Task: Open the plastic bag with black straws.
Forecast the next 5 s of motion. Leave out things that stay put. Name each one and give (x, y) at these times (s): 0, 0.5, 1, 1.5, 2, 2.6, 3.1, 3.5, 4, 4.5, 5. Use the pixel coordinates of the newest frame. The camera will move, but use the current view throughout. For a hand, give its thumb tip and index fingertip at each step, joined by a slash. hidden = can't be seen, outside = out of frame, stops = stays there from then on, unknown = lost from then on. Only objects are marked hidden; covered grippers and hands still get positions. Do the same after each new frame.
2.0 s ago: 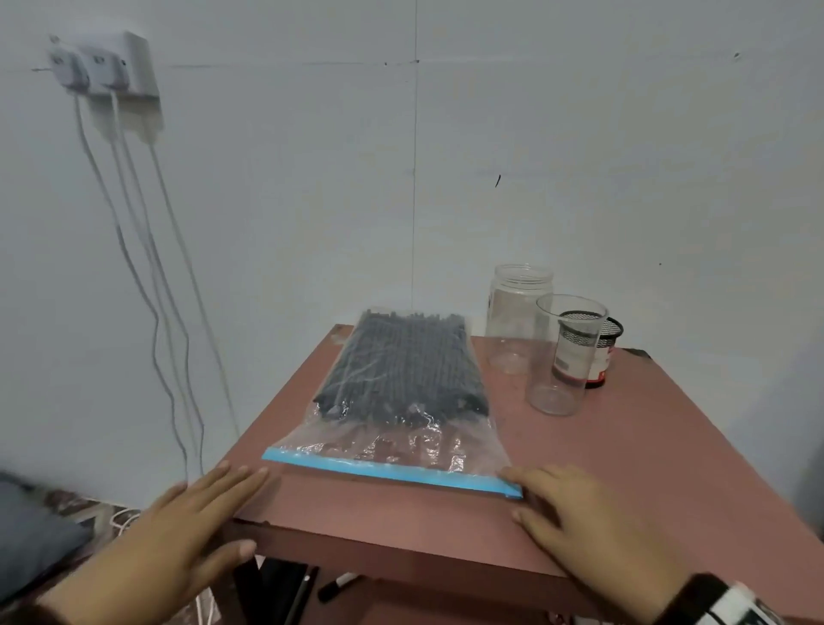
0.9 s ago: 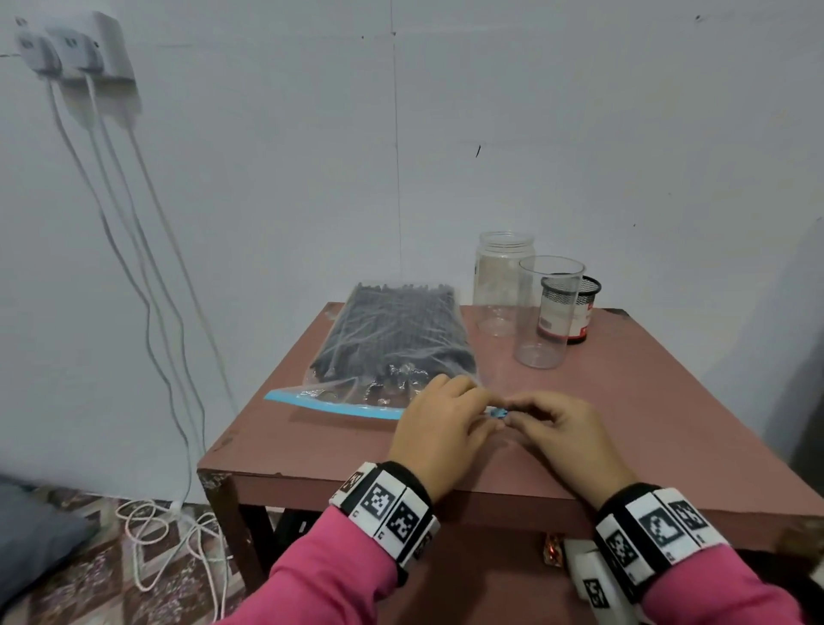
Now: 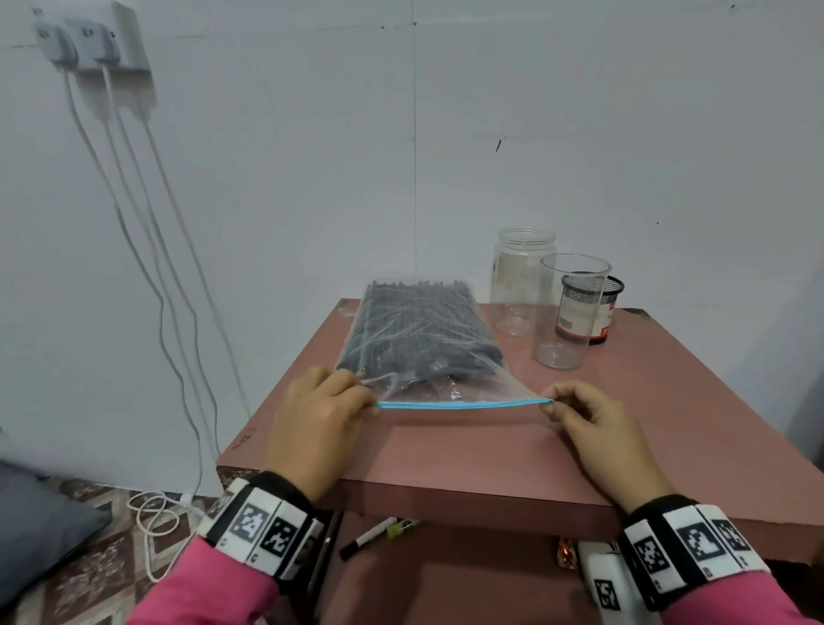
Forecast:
clear zip bag of black straws: (422, 343) (424, 344) (432, 344) (440, 351) (443, 359) (435, 349) (434, 325) (436, 336) (423, 315) (424, 344) (431, 350)
left hand: (374, 403)/(370, 407) (391, 419)/(393, 390) (390, 343)/(394, 359) (430, 298)/(423, 317) (391, 284)/(386, 275) (445, 274)/(452, 236) (420, 269)/(415, 267) (430, 301)/(453, 291) (386, 264)/(384, 236) (373, 282)/(382, 288) (421, 288)/(386, 277)
right hand: (544, 405)/(539, 403) (544, 407)/(541, 382) (528, 379)/(537, 354) (530, 303)/(523, 314) (527, 272)/(510, 284) (455, 314)/(494, 271) (511, 255)/(501, 264) (469, 224)/(461, 264) (475, 289)/(498, 276) (483, 291)/(486, 291) (467, 264)/(454, 305)

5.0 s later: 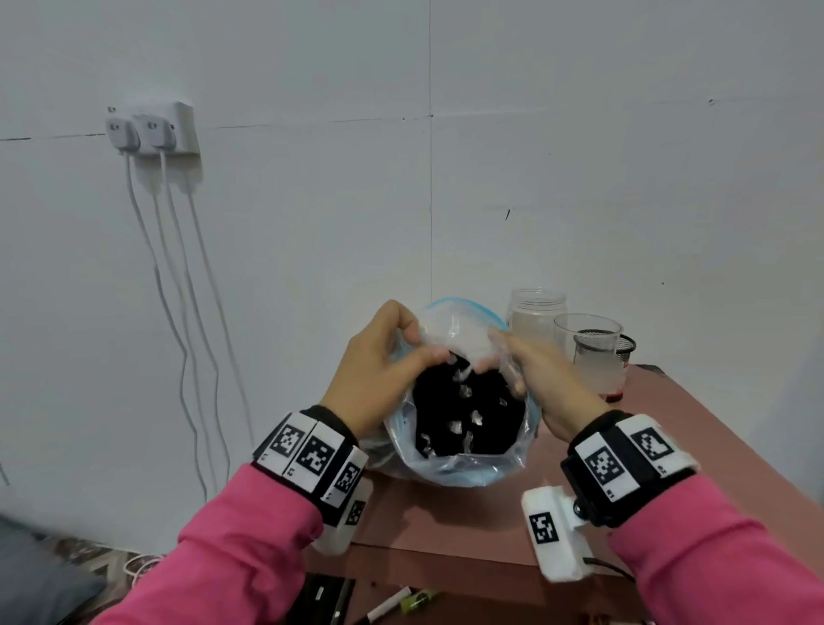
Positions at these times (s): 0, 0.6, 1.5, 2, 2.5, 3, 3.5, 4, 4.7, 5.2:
clear zip bag of black straws: (453, 410) (454, 405) (449, 394) (441, 388) (453, 405) (444, 390) (431, 375) (432, 391) (423, 393) (429, 388)
left hand: (446, 352)/(414, 343) (411, 348)/(446, 339) (389, 319)/(401, 311) (382, 328)/(415, 293) (408, 298)/(393, 316) (378, 319)/(409, 300) (411, 280)/(408, 288) (392, 326)/(397, 308) (376, 327)/(377, 298) (402, 322)/(393, 297)
right hand: (486, 328)/(476, 367) (519, 343)/(506, 354) (509, 358)/(508, 379) (512, 331)/(485, 329) (490, 321)/(484, 341) (497, 313)/(505, 340) (505, 299)/(505, 270) (492, 298)/(480, 315) (498, 292)/(502, 317) (491, 326)/(503, 342)

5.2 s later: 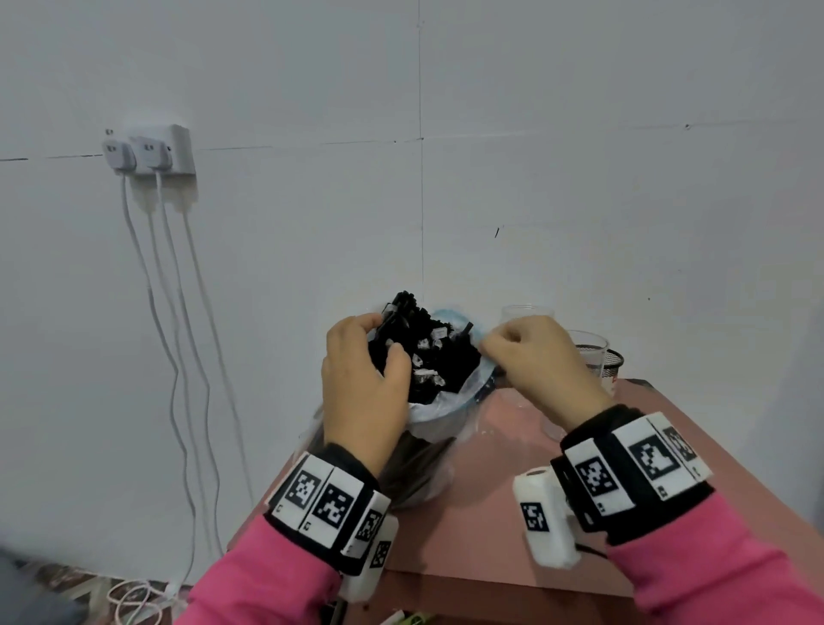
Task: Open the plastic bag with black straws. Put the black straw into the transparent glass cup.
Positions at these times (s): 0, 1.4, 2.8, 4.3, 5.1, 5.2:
clear zip bag of black straws: (418, 406) (432, 413) (383, 428) (389, 428) (393, 424) (391, 419)
transparent glass cup: (583, 361) (583, 361) (594, 440) (583, 432) stops
left hand: (391, 341)/(383, 317) (416, 468)/(390, 331) (422, 482)/(366, 397) (458, 484)/(411, 406) (436, 468)/(392, 396) (434, 465)/(390, 395)
right hand: (479, 344)/(491, 360) (492, 395)/(478, 384) (610, 395)/(607, 394) (467, 477)/(479, 449) (466, 470)/(468, 453) (470, 466)/(483, 450)

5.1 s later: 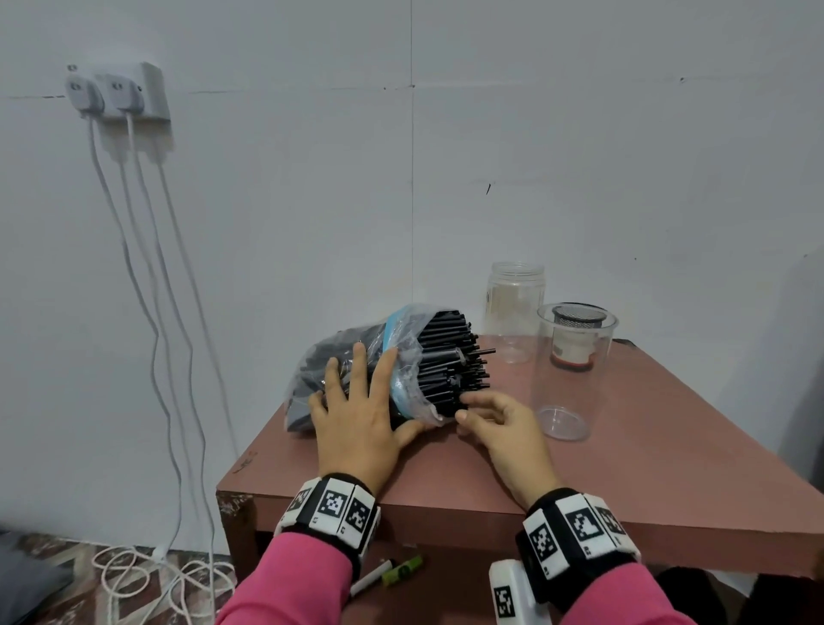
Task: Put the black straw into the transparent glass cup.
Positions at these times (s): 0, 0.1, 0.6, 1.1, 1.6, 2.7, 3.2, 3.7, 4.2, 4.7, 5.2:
clear zip bag of black straws: (384, 369) (382, 363) (396, 371) (402, 365) (396, 362) (399, 367) stops
bunch of black straws: hidden hidden hidden hidden hidden hidden hidden (479, 383) (504, 372) (526, 378) (532, 377)
left hand: (427, 411)/(383, 340) (425, 407)/(381, 339) (417, 436)/(398, 354) (401, 430)/(438, 363) (391, 427)/(413, 369) (389, 428)/(415, 375) (421, 426)/(415, 374) (416, 413)/(410, 371) stops
right hand: (457, 414)/(459, 397) (460, 409)/(473, 394) (466, 399)/(473, 387) (472, 362)/(474, 358) (463, 378)/(474, 366) (505, 368)/(517, 357) (491, 373)/(495, 359) (511, 363)/(514, 362) (482, 367)/(476, 378) (508, 364)/(493, 369) (516, 362)/(497, 367)

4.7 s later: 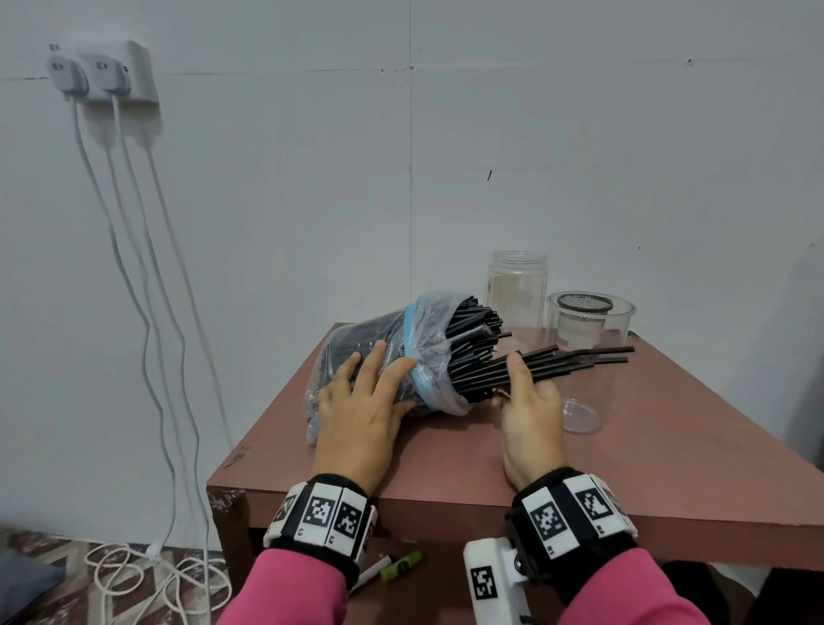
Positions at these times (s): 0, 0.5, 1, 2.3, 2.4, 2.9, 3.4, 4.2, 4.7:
bunch of black straws: (530, 367) (536, 367) (537, 363) (772, 120) (772, 104) (622, 163) (600, 281) (595, 330) (597, 344)
right hand: (512, 353)/(497, 358) (521, 351)/(500, 357) (503, 346)/(492, 349) (770, 100)/(780, 100) (748, 98)/(757, 95) (596, 165)/(594, 163) (585, 260)/(582, 274) (616, 225)/(615, 296) (650, 190)/(631, 222)

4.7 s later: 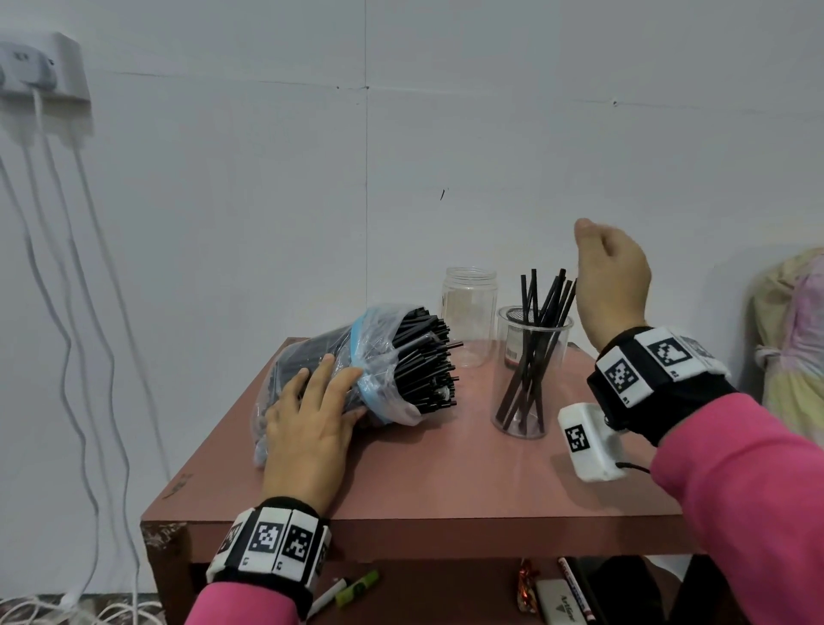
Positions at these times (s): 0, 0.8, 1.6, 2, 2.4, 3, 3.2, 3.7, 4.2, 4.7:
clear zip bag of black straws: (350, 370) (340, 379) (343, 379) (341, 379) (341, 380) (340, 385) stops
bunch of black straws: hidden hidden (440, 388) (456, 392) (476, 383) (558, 340) (565, 300) (511, 323) (638, 193) (584, 240)
left hand: (358, 413)/(359, 371) (401, 447)/(386, 382) (374, 425)/(380, 375) (376, 425)/(377, 376) (377, 423)/(376, 376) (393, 421)/(381, 354) (390, 368)/(389, 335) (427, 371)/(455, 381) (387, 401)/(394, 381) (379, 428)/(387, 388)
right hand: (584, 218)/(569, 245) (401, 384)/(406, 391) (433, 371)/(423, 386) (453, 371)/(443, 386) (475, 364)/(463, 384) (551, 315)/(539, 328) (562, 277)/(550, 290) (474, 326)/(461, 336) (613, 192)/(617, 191) (574, 240)/(573, 228)

